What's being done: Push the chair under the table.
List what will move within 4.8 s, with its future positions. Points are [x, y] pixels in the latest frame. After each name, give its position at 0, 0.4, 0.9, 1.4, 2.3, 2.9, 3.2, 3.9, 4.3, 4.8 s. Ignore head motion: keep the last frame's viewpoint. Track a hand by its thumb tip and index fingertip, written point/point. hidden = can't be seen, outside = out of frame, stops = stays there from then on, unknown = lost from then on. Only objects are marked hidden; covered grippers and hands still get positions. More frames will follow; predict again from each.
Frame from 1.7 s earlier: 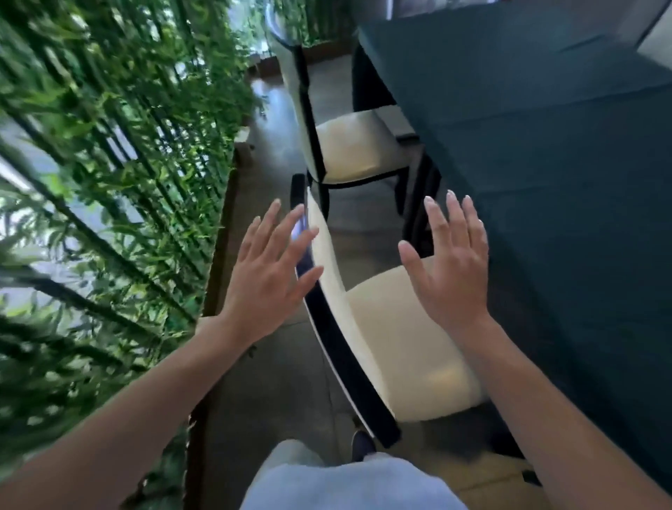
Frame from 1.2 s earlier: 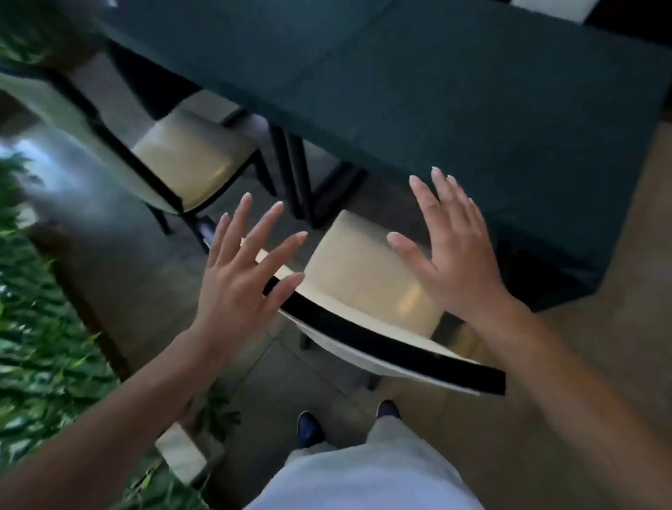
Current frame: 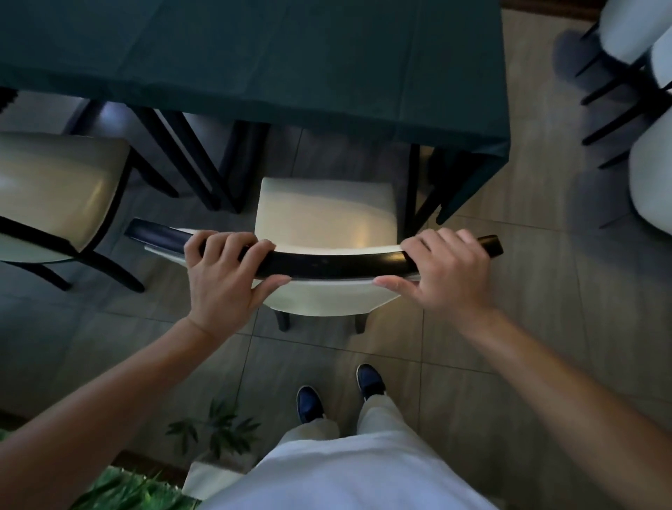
white chair with black frame: [326, 258] [326, 258] [319, 215] [322, 187] [323, 194] [351, 181] [339, 177] [340, 145] [338, 140] [325, 158]
left hand: [285, 265]/[259, 241] [245, 232]/[222, 205] [269, 178]/[248, 156] [275, 117]/[255, 102] [273, 134]/[268, 118] [309, 102]/[303, 85] [304, 100]/[299, 86] [302, 51]/[296, 39] [294, 42]/[288, 30] [291, 48]/[285, 24]
right hand: [377, 270]/[414, 250] [333, 248]/[379, 237] [351, 188]/[387, 177] [357, 127]/[385, 115] [353, 141]/[362, 117] [386, 99]/[393, 73] [378, 107]/[384, 81] [372, 62]/[378, 31] [362, 53]/[370, 27] [355, 42]/[369, 14]

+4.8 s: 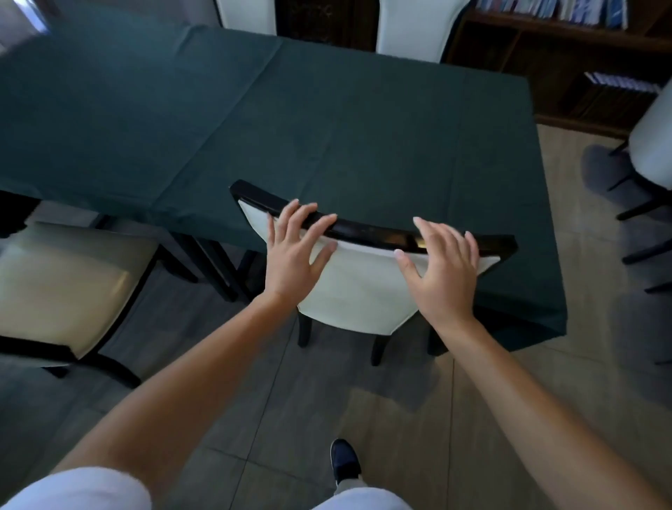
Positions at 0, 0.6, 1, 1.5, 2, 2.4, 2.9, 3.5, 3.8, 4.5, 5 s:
white chair with black frame: [68, 300] [68, 300] [68, 300] [68, 300] [68, 300] [68, 300] outside [4, 275] [2, 255] outside [22, 220]
left hand: [332, 239]/[328, 215] outside outside outside outside outside outside outside outside outside outside
right hand: [404, 246]/[421, 219] [94, 233]/[89, 191] outside outside outside outside outside outside outside outside outside

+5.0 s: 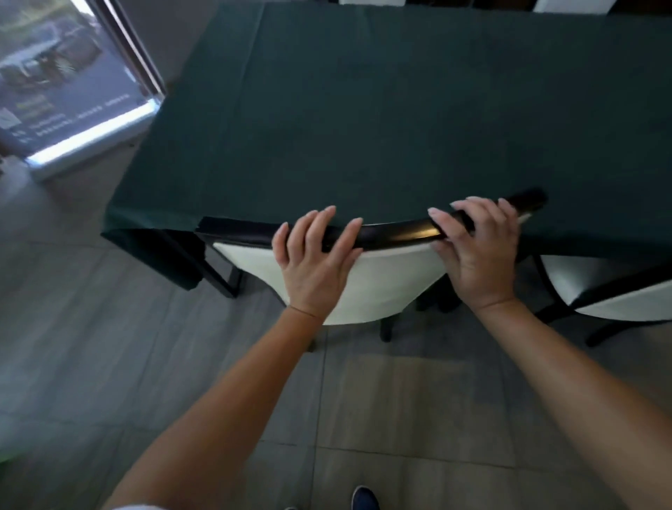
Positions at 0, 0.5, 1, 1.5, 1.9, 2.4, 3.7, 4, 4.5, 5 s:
white chair with black frame: [368, 273] [336, 238] [328, 232] [333, 232] [318, 234] stops
left hand: [355, 239]/[349, 217] [295, 176]/[292, 157] [283, 172]/[281, 154] [295, 177]/[291, 159] [220, 188]/[215, 166] outside outside outside outside outside
right hand: [439, 232]/[441, 203] [380, 182]/[385, 157] [364, 178]/[367, 157] [376, 181]/[381, 158] [351, 175]/[351, 143] outside outside outside outside outside

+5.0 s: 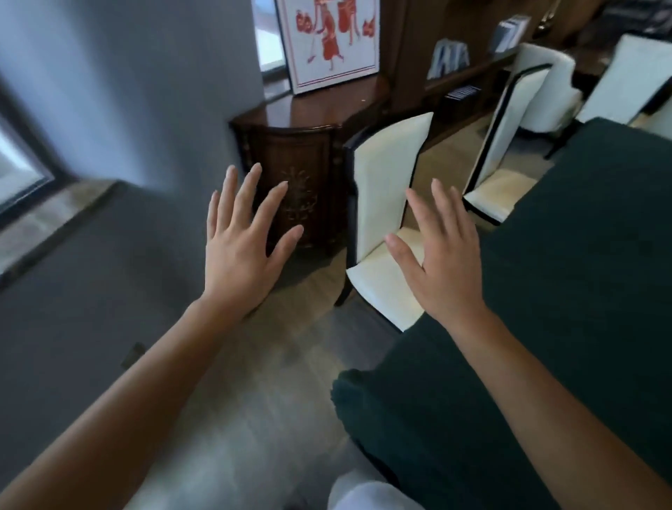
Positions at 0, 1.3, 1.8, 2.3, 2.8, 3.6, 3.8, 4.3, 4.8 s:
white chair with black frame: [386, 221] [386, 221] [386, 221] [386, 221] [400, 212] [434, 232] [442, 235] [464, 249] [483, 260]
left hand: [294, 224]/[278, 183] [388, 87]/[401, 77] [407, 99]/[427, 94] [383, 114]/[403, 117] [396, 126]/[412, 123] [443, 142]/[456, 145] [454, 145]/[467, 149] [490, 153]/[503, 161] [518, 161]/[532, 169]
right hand: [394, 231]/[414, 189] [411, 99]/[439, 95] [420, 108]/[443, 109] [377, 111]/[396, 117] [378, 132]/[387, 132] [426, 157]/[435, 154] [440, 160]/[449, 158] [475, 171]/[485, 171] [503, 182]/[514, 180]

